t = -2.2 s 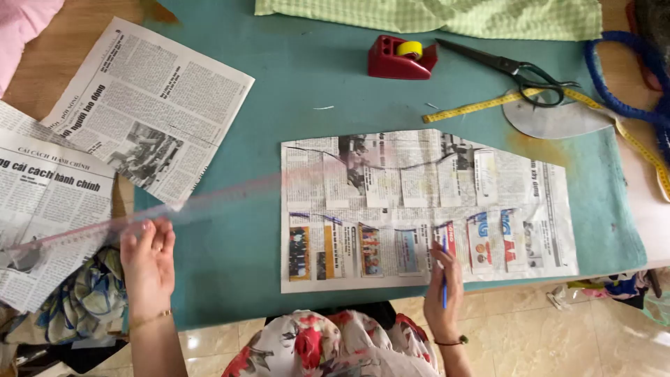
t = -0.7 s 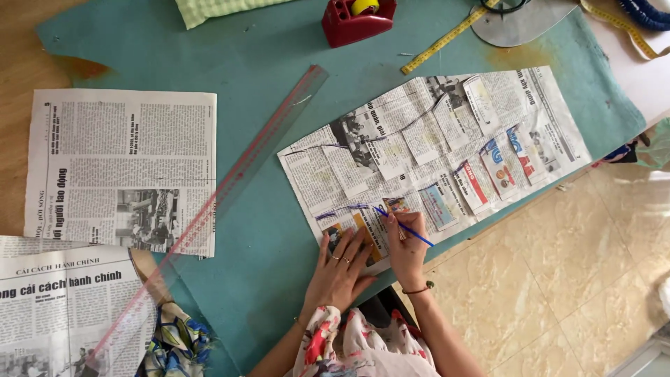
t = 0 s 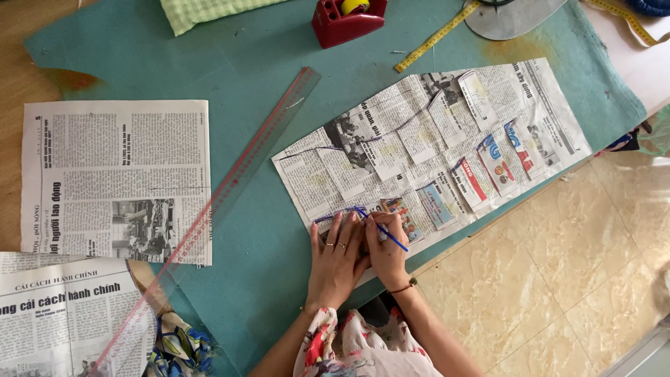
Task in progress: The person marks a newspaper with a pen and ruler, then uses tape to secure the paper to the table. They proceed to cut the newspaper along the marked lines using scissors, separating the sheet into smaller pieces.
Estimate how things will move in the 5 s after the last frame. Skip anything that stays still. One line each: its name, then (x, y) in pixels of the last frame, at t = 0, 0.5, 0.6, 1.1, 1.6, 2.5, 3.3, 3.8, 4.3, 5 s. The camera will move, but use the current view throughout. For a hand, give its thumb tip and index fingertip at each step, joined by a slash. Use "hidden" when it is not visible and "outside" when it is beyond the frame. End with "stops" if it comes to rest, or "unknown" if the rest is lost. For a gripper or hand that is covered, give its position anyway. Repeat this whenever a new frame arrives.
blue pen: (383, 230) (415, 222) (417, 221) (427, 219) (446, 210) (495, 197) (536, 175) (532, 168) (540, 162) (551, 157)
left hand: (370, 256)/(359, 222) (391, 250)/(377, 221) (391, 250)/(379, 218) (406, 244)/(399, 212) (408, 242)/(401, 213) (473, 239)/(469, 211) (396, 220)/(396, 205) (511, 215)/(501, 184) stops
right hand: (370, 219)/(376, 220) (402, 211)/(407, 215) (404, 211)/(408, 213) (413, 208)/(418, 210) (435, 200)/(440, 203) (481, 189)/(484, 189) (526, 167)/(521, 167) (521, 159)/(518, 163) (530, 153)/(528, 156) (542, 147)/(539, 151)

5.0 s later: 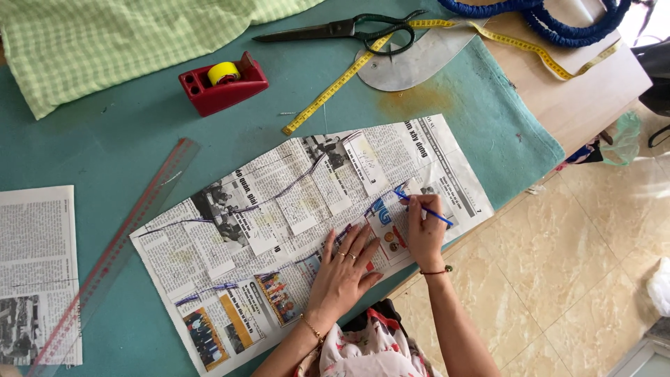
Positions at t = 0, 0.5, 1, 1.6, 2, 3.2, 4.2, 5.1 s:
long clear ruler with red markings: (105, 267) (105, 267) (105, 267) (105, 267) (105, 267) (90, 294) (340, 229) (295, 276)
blue pen: (425, 207) (428, 206) (435, 200) (443, 198) (414, 216) (408, 279) (436, 228) (393, 178)
left hand: (382, 275)/(376, 239) (383, 274)/(376, 238) (382, 275)/(376, 238) (382, 275)/(377, 237) (382, 273)/(375, 240) (81, 314)/(37, 329) (259, 343)/(244, 337) (236, 334)/(224, 331)
right hand: (415, 197)/(414, 201) (416, 197)/(415, 198) (425, 191)/(425, 193) (434, 187)/(434, 192) (400, 207)/(401, 209) (402, 267)/(392, 262) (402, 229)/(418, 227) (383, 188)/(380, 183)

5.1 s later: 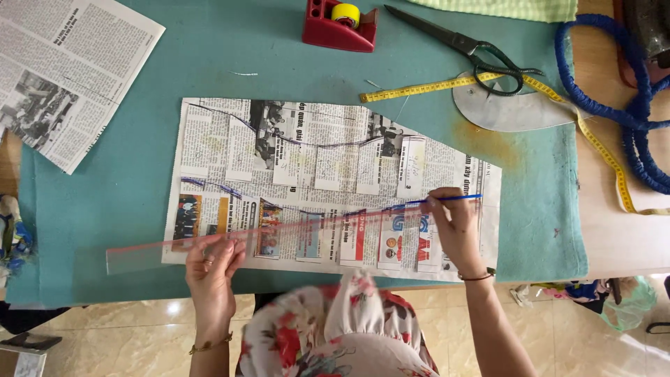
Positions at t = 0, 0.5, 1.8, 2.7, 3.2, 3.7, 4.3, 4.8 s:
long clear ruler with red markings: (293, 232) (298, 235) (300, 237) (305, 236) (301, 238) (298, 236) (290, 234) (246, 228)
blue pen: (448, 198) (429, 202) (391, 209) (374, 219) (370, 223) (361, 224) (376, 223) (340, 221)
left hand: (229, 247)/(220, 238) (235, 246)/(225, 238) (235, 246)/(228, 243) (239, 237)/(229, 235) (236, 233)/(227, 232) (233, 229)/(225, 227) (225, 229)/(217, 225) (181, 220)/(168, 217)
right hand: (433, 201)/(433, 195) (420, 201)/(419, 199) (382, 209)/(383, 208) (362, 218)/(363, 217) (365, 223)/(367, 223) (353, 220)/(353, 222) (367, 219)/(368, 220) (333, 220)/(334, 218)

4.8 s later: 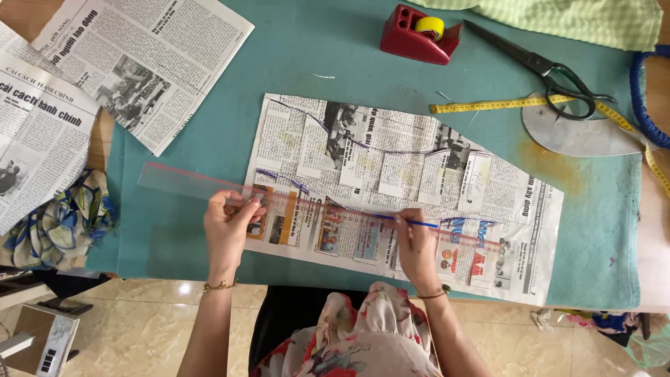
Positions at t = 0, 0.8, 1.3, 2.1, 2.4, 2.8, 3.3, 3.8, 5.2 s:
long clear ruler with red markings: (319, 215) (319, 203) (317, 196) (316, 197) (283, 192) (272, 179) (272, 175) (279, 201) (540, 189)
blue pen: (406, 220) (384, 220) (333, 181) (346, 192) (413, 204) (358, 187) (295, 150) (391, 254) (349, 227)
left hand: (254, 200)/(242, 196) (256, 177)/(246, 174) (260, 165)/(250, 164) (261, 164)/(251, 164) (234, 171)/(223, 164) (215, 150)/(199, 146) (218, 146)/(202, 145) (207, 192)/(202, 187) (355, 251)/(342, 228)
right hand: (399, 218)/(399, 217) (376, 214)/(378, 213) (321, 182)/(325, 180) (334, 194)/(340, 192) (393, 202)/(394, 201) (346, 188)/(350, 186) (291, 159)/(300, 159) (390, 256)/(395, 233) (364, 228)/(359, 218)

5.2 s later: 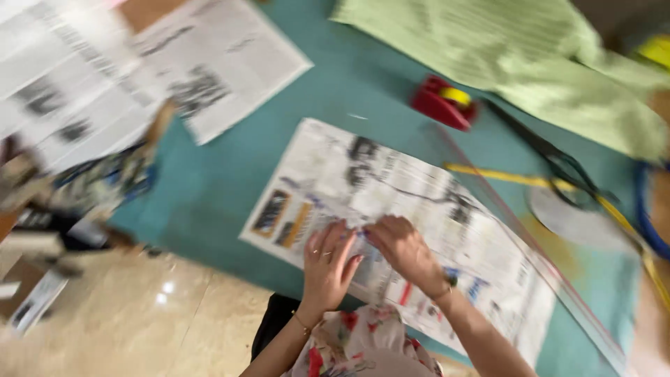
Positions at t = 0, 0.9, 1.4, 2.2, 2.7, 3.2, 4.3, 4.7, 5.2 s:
blue pen: (359, 232) outside hidden hidden hidden hidden hidden hidden hidden
strip of clear tape: hidden hidden hidden hidden (489, 110) (490, 147) (435, 235) (426, 245) (430, 247)
left hand: (359, 255)/(354, 230) outside (16, 233)/(1, 232) (446, 122)/(465, 75) (445, 119)/(457, 90) (447, 120)/(461, 89) (374, 289)/(380, 269) (401, 313)/(414, 281) (397, 314)/(413, 282)
right hand: (372, 238)/(369, 228) (325, 234)/(318, 219) (361, 252)/(362, 232) (474, 102)/(474, 102) (497, 114)/(494, 119) (496, 144)/(491, 144) (432, 253)/(440, 221) (428, 259)/(428, 230) (424, 257)/(433, 235)

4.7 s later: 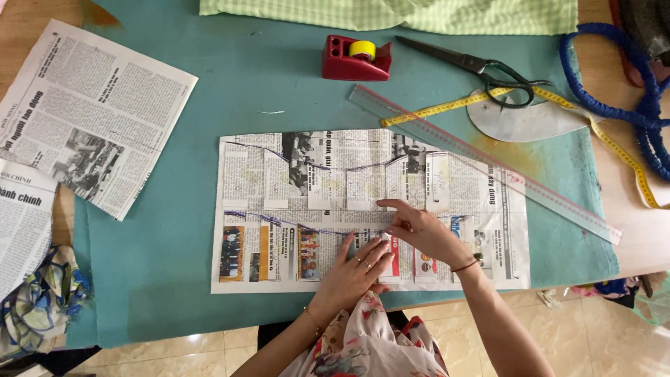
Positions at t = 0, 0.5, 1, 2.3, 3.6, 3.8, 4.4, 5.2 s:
strip of clear tape: hidden hidden hidden (392, 82) (293, 212) (301, 213) hidden hidden
left hand: (390, 290)/(388, 253) (387, 291)/(388, 254) (389, 299)/(384, 240) (343, 71)/(338, 35) (287, 255)/(283, 234) (288, 255)/(285, 228) (318, 150)/(304, 116) (338, 74)/(331, 35)
right hand: (389, 230)/(377, 201) (385, 229)/(384, 204) (389, 231)/(423, 197) (392, 88)/(400, 86) (294, 222)/(302, 205) (296, 221)/(315, 202) (367, 49)/(366, 36) (387, 61)/(385, 69)

